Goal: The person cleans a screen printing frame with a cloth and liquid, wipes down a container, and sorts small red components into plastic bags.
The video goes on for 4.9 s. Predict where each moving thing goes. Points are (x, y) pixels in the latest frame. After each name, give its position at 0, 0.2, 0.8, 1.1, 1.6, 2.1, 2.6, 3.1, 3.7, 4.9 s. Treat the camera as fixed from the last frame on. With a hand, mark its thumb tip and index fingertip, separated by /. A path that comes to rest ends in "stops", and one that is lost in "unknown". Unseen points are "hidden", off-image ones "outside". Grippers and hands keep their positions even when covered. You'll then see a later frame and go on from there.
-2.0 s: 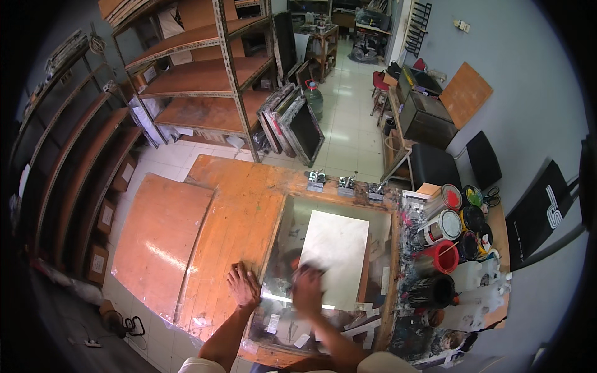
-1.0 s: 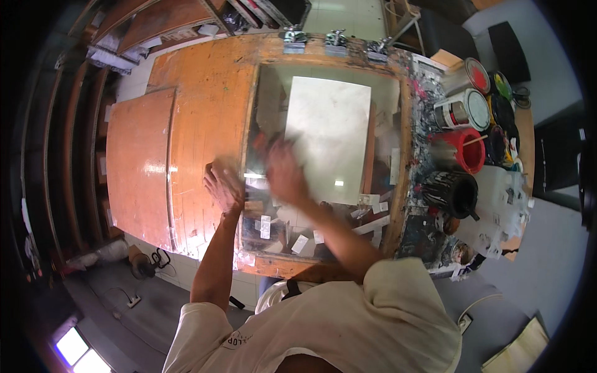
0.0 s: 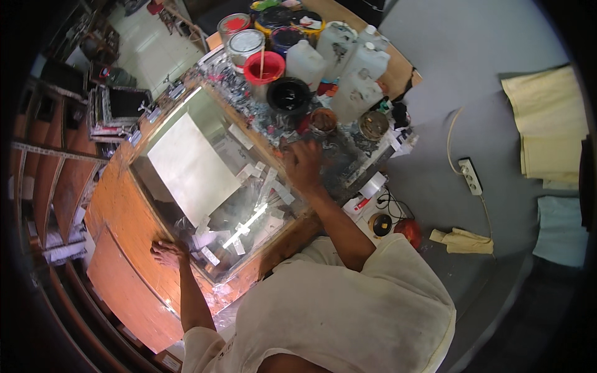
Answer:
ink-stained brown rag: (295, 147) (310, 148) (312, 156) stops
black cloth scrap: (384, 105) (384, 105) (384, 105) (380, 102) (380, 98) (414, 86) (399, 115) stops
uncapped translucent plastic jug: (355, 96) (355, 96) (355, 96) (355, 96) (355, 96) (355, 96) (357, 93) (352, 104) (349, 111) (356, 93)
small dark red cloth: hidden hidden (325, 85) (325, 85) (325, 85) (325, 85) (325, 85) (325, 85) (343, 88) (400, 196)
left hand: (160, 239)/(153, 243) (160, 237)/(150, 244) (163, 281)/(154, 286) (162, 310)/(153, 318) (177, 290)/(164, 294) (182, 264)/(164, 267) (295, 162)/(270, 135) (353, 142)/(331, 101) (352, 145)/(322, 110) (354, 115)/(334, 96)
right hand: (287, 154)/(288, 148) (305, 160)/(303, 150) (332, 154)/(331, 147) (366, 107)/(368, 104) (390, 95)/(389, 92) (421, 86)/(419, 78) (349, 115)/(365, 101) (361, 127)/(356, 110) (352, 97)/(350, 86) (400, 191)/(401, 182)

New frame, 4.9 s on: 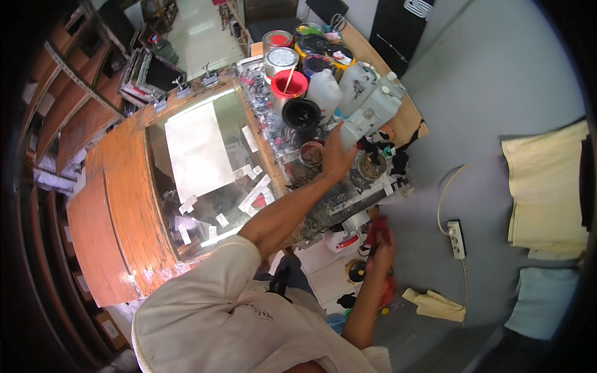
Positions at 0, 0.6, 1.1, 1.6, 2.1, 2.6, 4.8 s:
uncapped translucent plastic jug: (360, 128) (345, 174) (341, 181) (337, 180) (344, 177) (350, 158) (325, 162)
small dark red cloth: (377, 233) (369, 144) (357, 151) (354, 152) (358, 145) (359, 124) (232, 225)
left hand: (355, 148)/(341, 126) (340, 180)/(329, 142) (340, 174)/(328, 140) (338, 172)/(325, 147) (349, 165)/(329, 140) (345, 160)/(328, 132) (212, 206)/(231, 196)
right hand: (379, 231)/(383, 223) (363, 144)/(360, 132) (364, 144)/(352, 140) (352, 145)/(343, 140) (351, 138)/(343, 130) (356, 126)/(348, 116) (236, 204)/(231, 202)

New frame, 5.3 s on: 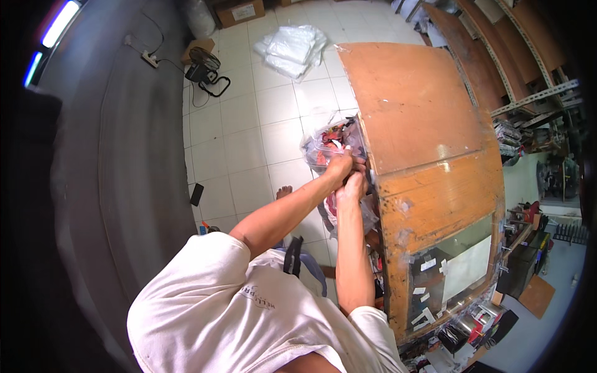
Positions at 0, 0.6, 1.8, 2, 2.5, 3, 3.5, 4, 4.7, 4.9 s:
small dark red cloth: (355, 166) (343, 155) (335, 150) (331, 151) (328, 149) (329, 149) (333, 143) (333, 143) (329, 150) (329, 150)
left hand: (348, 150)/(359, 163) (344, 150)/(346, 145) (337, 147)/(336, 149) (335, 147)/(332, 148) (329, 150)/(331, 148) (335, 144)/(337, 142) (337, 142)/(332, 143) (335, 143)/(338, 145) (330, 145)/(331, 149) (335, 153)/(337, 147)
right hand: (350, 166)/(353, 157) (350, 149)/(340, 142) (344, 152)/(339, 143) (341, 147)/(339, 138) (341, 152)/(340, 138) (352, 154)/(345, 139) (333, 157)/(328, 149) (328, 143)/(331, 143) (338, 142)/(334, 141) (341, 150)/(336, 146)

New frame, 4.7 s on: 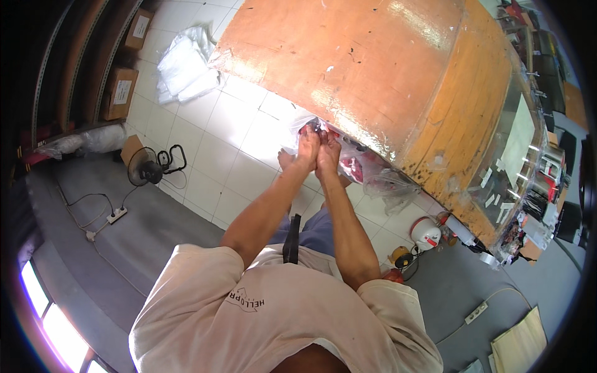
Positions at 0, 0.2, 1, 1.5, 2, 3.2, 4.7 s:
small dark red cloth: (318, 136) (319, 138) (324, 149) (310, 134) (308, 145) (321, 141) (310, 144)
left hand: (316, 134)/(319, 130) (328, 138)/(323, 127) (326, 157)/(330, 130) (313, 124)/(316, 125) (307, 144)/(310, 135) (321, 135)/(330, 135) (311, 142)/(313, 140)
right hand: (321, 130)/(316, 130) (330, 129)/(322, 130) (326, 138)/(323, 134) (320, 150)/(314, 133) (309, 153)/(308, 144) (321, 140)/(316, 136) (324, 165)/(310, 144)

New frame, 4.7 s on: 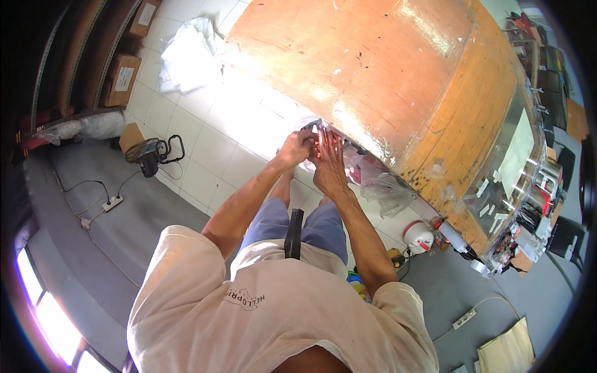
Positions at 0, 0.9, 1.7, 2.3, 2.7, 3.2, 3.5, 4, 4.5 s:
small dark red cloth: (311, 143) (323, 135) (331, 141) (311, 141) (310, 142) (329, 158) (324, 150) (313, 144) (310, 146)
left hand: (311, 141)/(314, 139) (325, 130)/(327, 131) (327, 151)/(330, 143) (313, 127)/(314, 132) (313, 141)/(314, 132) (329, 160)/(333, 143) (326, 145)/(330, 135) (316, 139)/(322, 132) (314, 144)/(317, 146)
right hand: (323, 164)/(311, 143) (321, 155)/(317, 139) (354, 131)/(339, 125) (328, 141)/(316, 133) (348, 139)/(326, 124) (343, 133)/(322, 126) (336, 134)/(319, 130) (314, 137)/(328, 123) (309, 153)/(307, 132)

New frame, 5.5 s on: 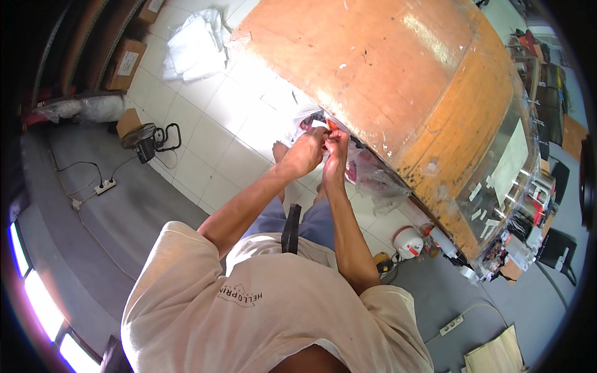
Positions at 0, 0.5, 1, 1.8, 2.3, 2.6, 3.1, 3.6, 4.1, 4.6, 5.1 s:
small dark red cloth: (323, 141) (299, 149) (301, 138) (325, 144) (314, 145) (296, 126) (305, 129) (319, 146) (311, 151) (307, 153) (310, 147)
left hand: (324, 141)/(323, 132) (310, 141)/(314, 150) (307, 131)/(314, 135) (316, 148)/(325, 140) (316, 143)/(317, 139) (297, 120)/(297, 126) (307, 122)/(310, 121) (324, 140)/(326, 129) (312, 139)/(323, 139) (309, 140)/(320, 144) (316, 140)/(319, 143)
right hand: (328, 140)/(330, 132) (333, 177)/(327, 164) (322, 171)/(324, 167) (343, 135)/(335, 148) (356, 142)/(332, 134) (361, 143)/(318, 123) (360, 147)/(321, 124) (360, 150)/(319, 134) (353, 150)/(341, 158) (323, 175)/(316, 155) (321, 178)/(316, 157)

